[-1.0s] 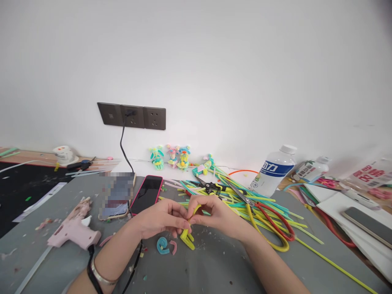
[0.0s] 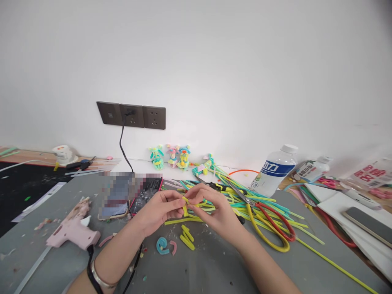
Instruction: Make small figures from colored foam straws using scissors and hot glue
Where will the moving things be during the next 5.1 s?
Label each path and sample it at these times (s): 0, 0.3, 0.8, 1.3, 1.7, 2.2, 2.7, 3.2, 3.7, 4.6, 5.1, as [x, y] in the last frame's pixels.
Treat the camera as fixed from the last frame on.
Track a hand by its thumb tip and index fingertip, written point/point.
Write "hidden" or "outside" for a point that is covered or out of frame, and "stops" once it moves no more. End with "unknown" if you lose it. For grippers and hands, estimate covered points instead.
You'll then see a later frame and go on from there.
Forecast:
yellow fuzzy craft straw: [185, 208] [185, 202] [183, 198] [183, 199] [185, 198] [184, 198] [188, 200] [193, 218] [194, 231] stops
yellow fuzzy craft straw: [189, 220] [189, 220] [189, 220] [189, 220] [189, 220] [189, 220] [189, 220] [189, 220] [191, 218] [191, 195] [203, 186]
left hand: [188, 199]/[185, 205] [186, 195]/[184, 198] [184, 191]/[183, 196] [182, 189]/[181, 192] [183, 190]/[179, 194] [186, 199]/[186, 199] [184, 200]/[184, 205] [187, 213]/[189, 218] [187, 227]/[193, 232] [181, 194]/[183, 198] [186, 203]/[187, 209]
right hand: [190, 204]/[194, 211] [191, 203]/[189, 209] [190, 201]/[184, 205] [191, 201]/[181, 202] [186, 203]/[182, 200] [189, 198]/[187, 200] [188, 199]/[192, 203] [195, 201]/[199, 207] [195, 219]/[195, 222] [200, 195]/[197, 196] [196, 190]/[189, 198]

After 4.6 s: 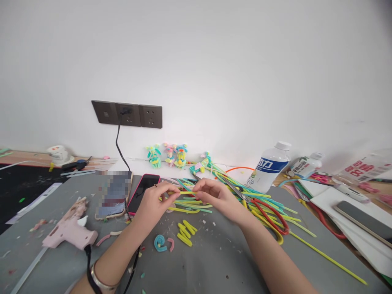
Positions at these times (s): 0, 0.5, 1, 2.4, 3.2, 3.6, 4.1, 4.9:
yellow fuzzy craft straw: [190, 227] [190, 227] [190, 227] [185, 194] [186, 193] [188, 196] [191, 218] [185, 222]
yellow fuzzy craft straw: [187, 193] [198, 183] [198, 187] [207, 192] [208, 189] [208, 199] [207, 196] [204, 201]
left hand: [178, 192]/[180, 196] [183, 201]/[184, 206] [187, 224]/[193, 224] [182, 196]/[185, 197] [180, 196]/[183, 198] [181, 199]/[185, 203] [188, 214]/[189, 218] [188, 204]/[184, 213]
right hand: [196, 193]/[194, 194] [192, 188]/[185, 196] [198, 180]/[192, 191] [186, 193]/[194, 195] [189, 191]/[193, 196] [192, 198]/[199, 201] [194, 195]/[193, 201] [187, 202]/[185, 204]

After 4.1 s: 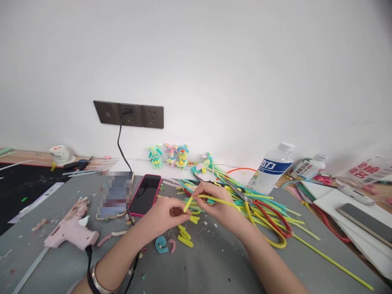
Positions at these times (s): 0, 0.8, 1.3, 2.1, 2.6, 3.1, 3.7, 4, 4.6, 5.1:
yellow fuzzy craft straw: [194, 219] [187, 224] stops
yellow fuzzy craft straw: [209, 198] [207, 203] [205, 212] [195, 211] [203, 196] [196, 209] [198, 215] [195, 210] [193, 204] [194, 207]
left hand: [190, 215]/[191, 219] [190, 205]/[186, 213] [186, 195]/[181, 206] [182, 188]/[177, 200] [186, 195]/[184, 200] [195, 220]/[188, 219] [196, 230]/[191, 233] [194, 226]/[183, 224] [195, 211]/[185, 214] [193, 209]/[182, 217]
right hand: [196, 196]/[195, 201] [189, 203]/[187, 205] [190, 203]/[192, 211] [186, 202]/[182, 201] [190, 196]/[193, 198] [190, 219]/[190, 215] [190, 228]/[190, 226] [189, 215]/[189, 214] [185, 205]/[189, 208] [188, 207]/[191, 211]

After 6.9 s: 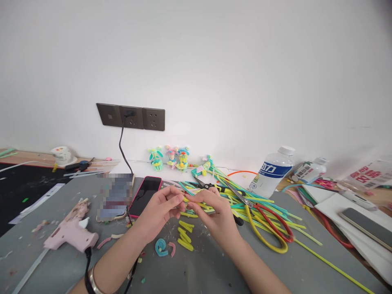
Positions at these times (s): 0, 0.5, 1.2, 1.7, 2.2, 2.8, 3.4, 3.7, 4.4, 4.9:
yellow fuzzy craft straw: [191, 203] [195, 200] [192, 208] [191, 217] [192, 210] [189, 198] [188, 198] [190, 195] [191, 202] [190, 202]
left hand: [185, 194]/[181, 200] [188, 201]/[185, 202] [189, 203]/[184, 211] [194, 220]/[191, 222] [196, 213]/[198, 219] [189, 197]/[186, 202] [189, 196]/[183, 203] [189, 198]/[188, 207] [190, 209]/[184, 217] [193, 210]/[191, 217]
right hand: [189, 201]/[185, 202] [188, 199]/[190, 207] [191, 200]/[194, 209] [188, 211]/[194, 217] [187, 200]/[199, 209] [186, 201]/[187, 204] [185, 203]/[188, 209] [187, 200]/[189, 204] [192, 209]/[193, 210] [190, 207]/[192, 210]

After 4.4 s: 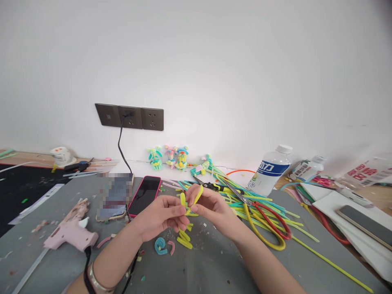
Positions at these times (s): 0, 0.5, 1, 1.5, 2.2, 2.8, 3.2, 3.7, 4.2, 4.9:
yellow fuzzy craft straw: [190, 201] [189, 201] [189, 198] [189, 199] [189, 196] [190, 191] [193, 193] stops
left hand: [188, 207]/[183, 215] [192, 208]/[190, 215] [190, 201]/[190, 206] [193, 210]/[190, 218] [193, 206]/[191, 215] [191, 202]/[190, 210] [189, 203]/[192, 204] [187, 200]/[190, 209] [185, 204]/[182, 220] [186, 202]/[187, 217]
right hand: [190, 207]/[192, 209] [188, 206]/[191, 208] [189, 203]/[190, 210] [187, 209]/[189, 212] [187, 204]/[188, 208] [187, 195]/[189, 198] [189, 192]/[195, 197] [188, 193]/[193, 198] [189, 192]/[191, 192] [188, 192]/[192, 201]

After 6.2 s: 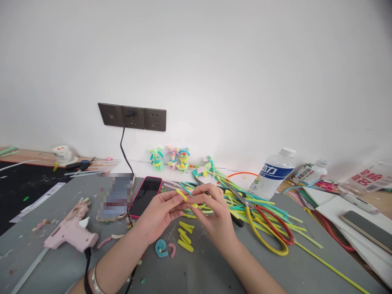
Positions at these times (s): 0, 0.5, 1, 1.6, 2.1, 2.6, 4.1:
yellow fuzzy craft straw: [186, 198] [184, 195] [186, 203] [188, 206] [188, 204] [188, 217] [188, 219]
left hand: [185, 194]/[186, 197] [185, 195]/[186, 196] [189, 205]/[188, 210] [190, 210]/[193, 212] [189, 206]/[192, 207] [193, 211]/[194, 221] [194, 215]/[194, 225]
right hand: [191, 200]/[187, 204] [191, 200]/[184, 202] [185, 205]/[189, 208] [189, 203]/[193, 209] [191, 201]/[192, 203] [192, 217]/[191, 219] [190, 221]/[194, 223]

